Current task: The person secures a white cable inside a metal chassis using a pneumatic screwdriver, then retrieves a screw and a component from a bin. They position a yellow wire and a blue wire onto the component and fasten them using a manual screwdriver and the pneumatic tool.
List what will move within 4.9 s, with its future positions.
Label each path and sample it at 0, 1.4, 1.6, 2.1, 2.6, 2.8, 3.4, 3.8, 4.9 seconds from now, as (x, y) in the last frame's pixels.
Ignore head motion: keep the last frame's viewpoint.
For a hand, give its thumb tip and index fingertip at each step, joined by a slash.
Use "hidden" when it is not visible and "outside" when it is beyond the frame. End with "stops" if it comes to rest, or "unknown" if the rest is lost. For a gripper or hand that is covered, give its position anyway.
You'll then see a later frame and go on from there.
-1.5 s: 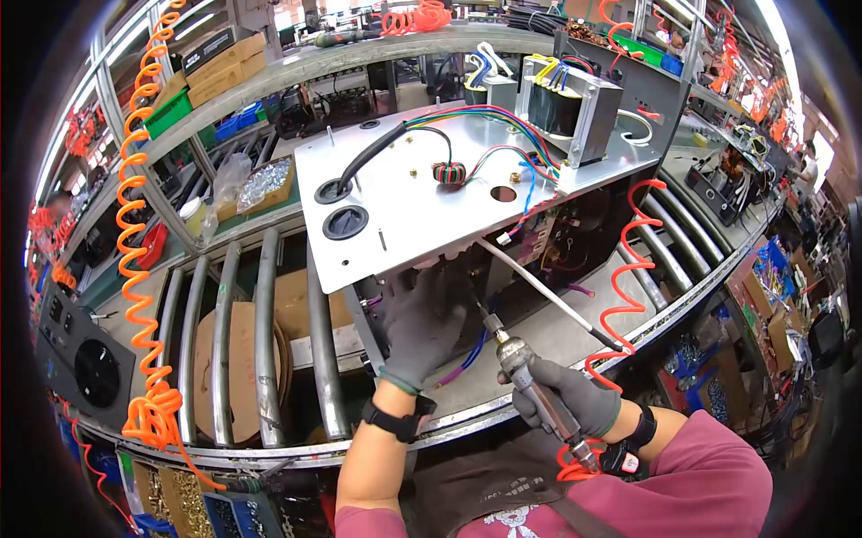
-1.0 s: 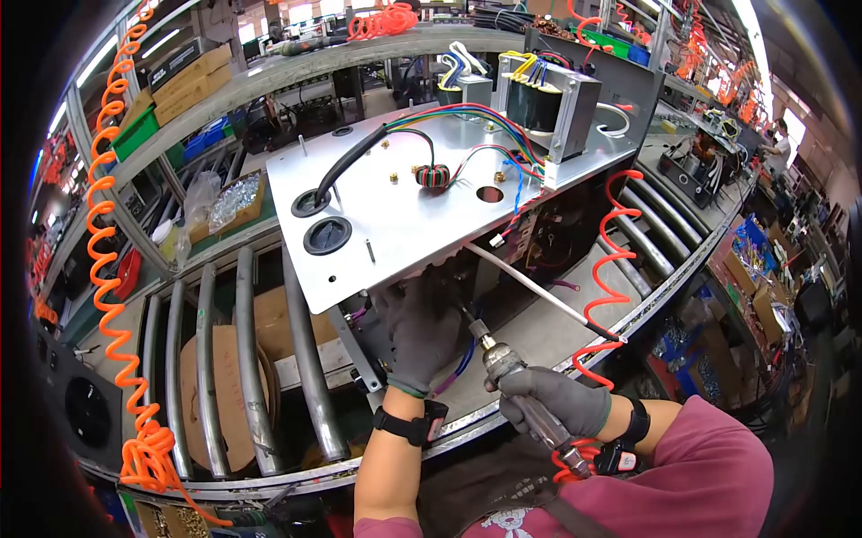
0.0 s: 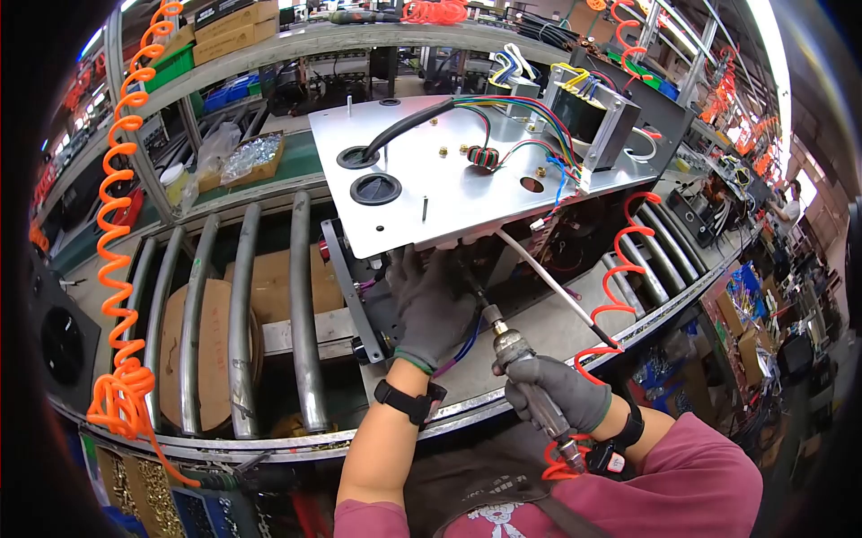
pneumatic screwdriver: (532, 387) (576, 347) (578, 341) (593, 328) stops
metal chassis with transformers and wiring: (492, 202) (492, 202) (492, 202) (477, 221) (467, 215) (467, 214) (486, 205) stops
thin wrench with pink grip: hidden hidden hidden hidden hidden hidden hidden outside (385, 519)
left hand: (460, 293)/(443, 243) (447, 310)/(424, 273) (462, 292)/(431, 256) (417, 253)/(405, 230) (431, 239)/(431, 203) (433, 233)/(427, 197) (320, 450)/(297, 442) outside (349, 509)/(327, 486)
right hand: (512, 368)/(500, 375) (580, 365)/(573, 340) (587, 348)/(577, 324) (655, 162)/(652, 164) (652, 162)/(643, 162) (651, 166)/(639, 161) (705, 209)/(679, 200) (556, 442)/(539, 434) (446, 479)/(418, 460)

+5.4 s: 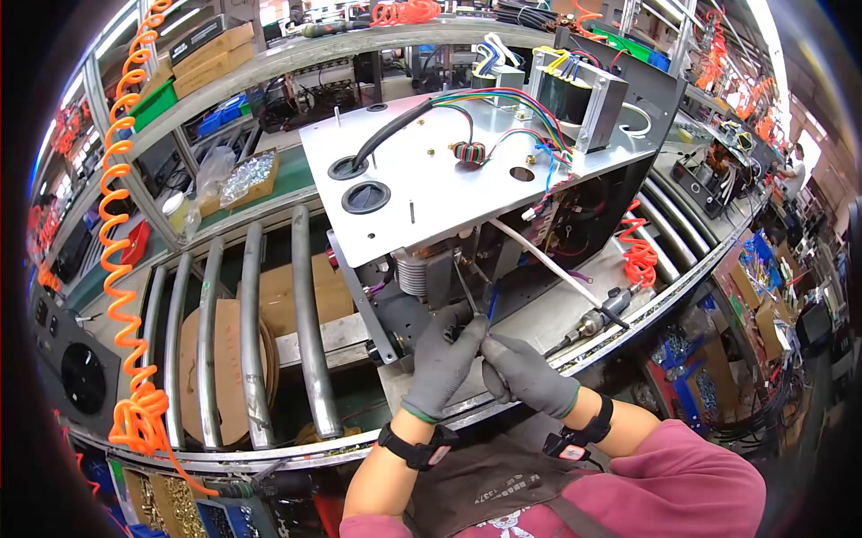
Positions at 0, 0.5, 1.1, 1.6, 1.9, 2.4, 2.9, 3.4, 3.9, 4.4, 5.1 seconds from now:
thin wrench with pink grip: (478, 316) (476, 306) (478, 309) (466, 314) (476, 306) (489, 303) (483, 348) (204, 523) hidden hidden hidden
left hand: (479, 321)/(472, 311) (473, 305)/(475, 303) (470, 343)/(471, 292) (450, 317)/(461, 291) (458, 302)/(463, 298) (471, 302)/(467, 299) (466, 304)/(471, 309) outside/(199, 535) outside (293, 444)/(275, 418) (382, 332)/(352, 304)
right hand: (487, 338)/(472, 358) (478, 316)/(470, 349) (483, 315)/(474, 345) (468, 325)/(457, 351) (480, 313)/(472, 342) (499, 315)/(493, 340) (490, 359)/(483, 385) (505, 388)/(496, 390) (519, 373)/(512, 367) (639, 210)/(615, 203) (618, 152)/(618, 168)

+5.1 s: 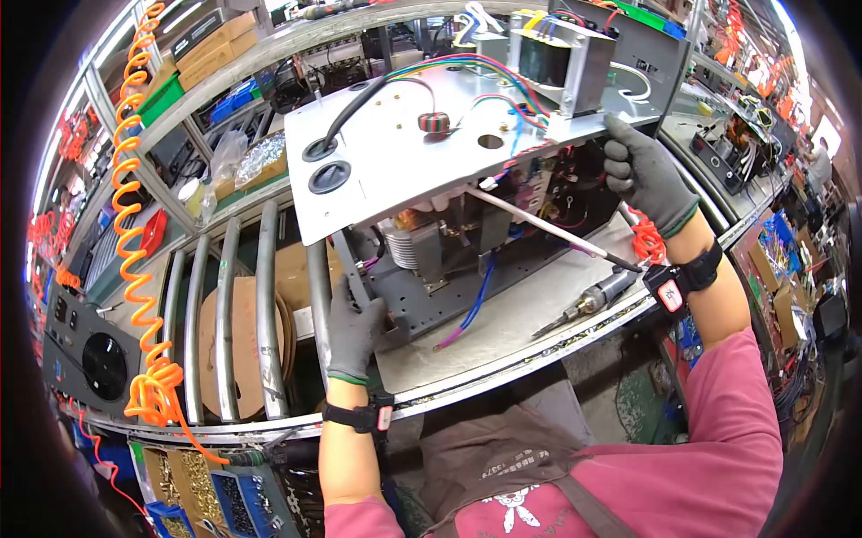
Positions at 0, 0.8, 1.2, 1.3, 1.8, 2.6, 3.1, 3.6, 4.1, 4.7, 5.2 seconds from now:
pneumatic screwdriver: (603, 295) (603, 295) (603, 295) (543, 313) (559, 283) (542, 285) (530, 287) stops
metal chassis with transformers and wiring: (471, 182) (385, 212) (369, 247) (362, 248) (363, 230) (417, 267) (415, 260) (414, 250) (343, 282) (346, 278) (393, 319)
left hand: (377, 302)/(351, 276) (392, 388)/(366, 374) (333, 412)/(289, 406) (314, 390)/(282, 378) (307, 372)/(310, 370) (386, 445)/(388, 438) unknown
right hand: (612, 116)/(613, 132) (500, 86)/(507, 109) (565, 247)/(552, 229) (572, 280)/(554, 266) (548, 278)/(543, 273) (551, 313)/(561, 269) unknown

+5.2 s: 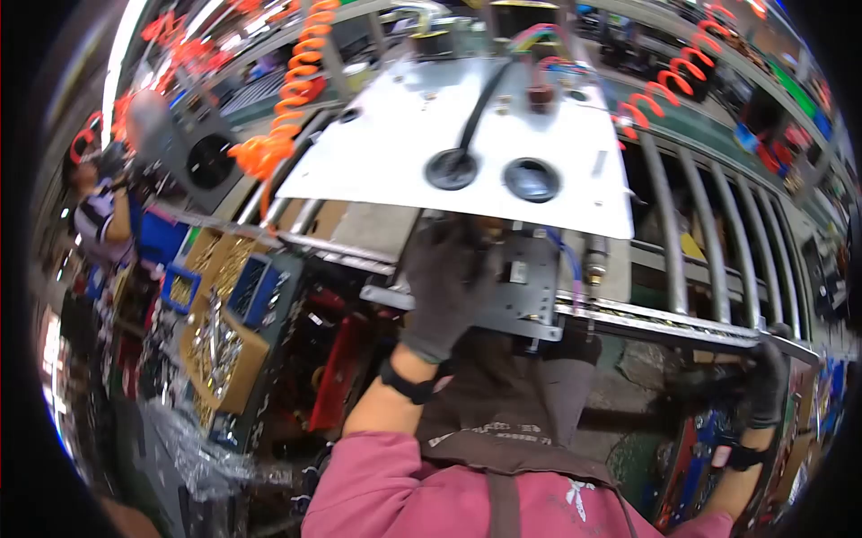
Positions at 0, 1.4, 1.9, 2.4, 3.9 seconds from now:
metal chassis with transformers and wiring: (478, 155) (450, 156) (437, 148) (442, 147) (458, 168)
left hand: (490, 250)/(478, 237) (355, 294)/(356, 277) (172, 330)/(165, 346) (176, 331)/(170, 326) (175, 337)/(178, 335)
right hand: (767, 344)/(765, 328) (466, 308)/(459, 294) (470, 300)/(468, 281) (480, 295)/(478, 280) (498, 291)/(494, 276)

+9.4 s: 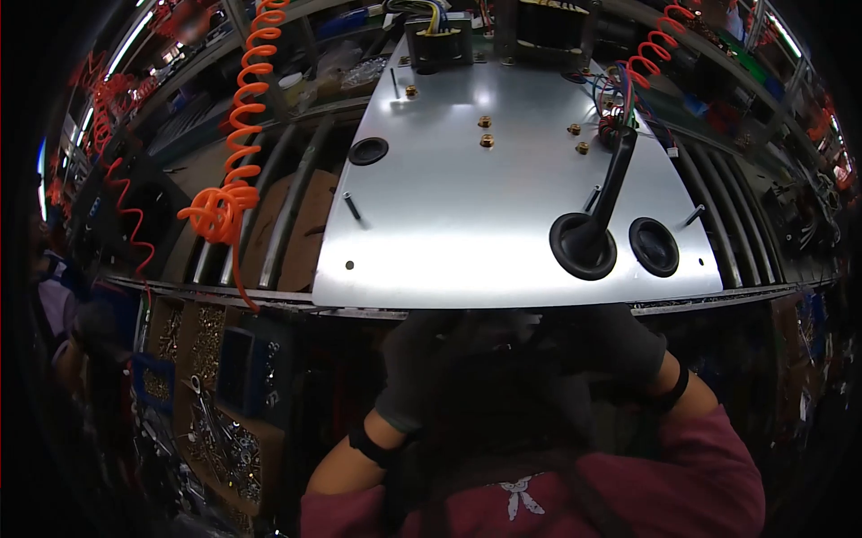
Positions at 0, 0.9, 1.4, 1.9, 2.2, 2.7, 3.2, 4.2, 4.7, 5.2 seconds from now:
left hand: (470, 325)/(467, 308) (242, 438)/(236, 429) (253, 444)/(244, 440) (215, 448)/(212, 445) (195, 421)/(196, 424) (198, 412)/(194, 415) (271, 388)/(276, 389) (453, 340)/(461, 321) (441, 346)/(457, 311) (440, 348)/(447, 321)
right hand: (542, 343)/(528, 310) (477, 316)/(484, 314) (480, 314)/(480, 310) (479, 314)/(480, 307) (476, 315)/(479, 310) (476, 316)/(480, 310) (500, 337)/(477, 309) (497, 350)/(481, 321) (495, 344)/(485, 319) (489, 343)/(473, 321)

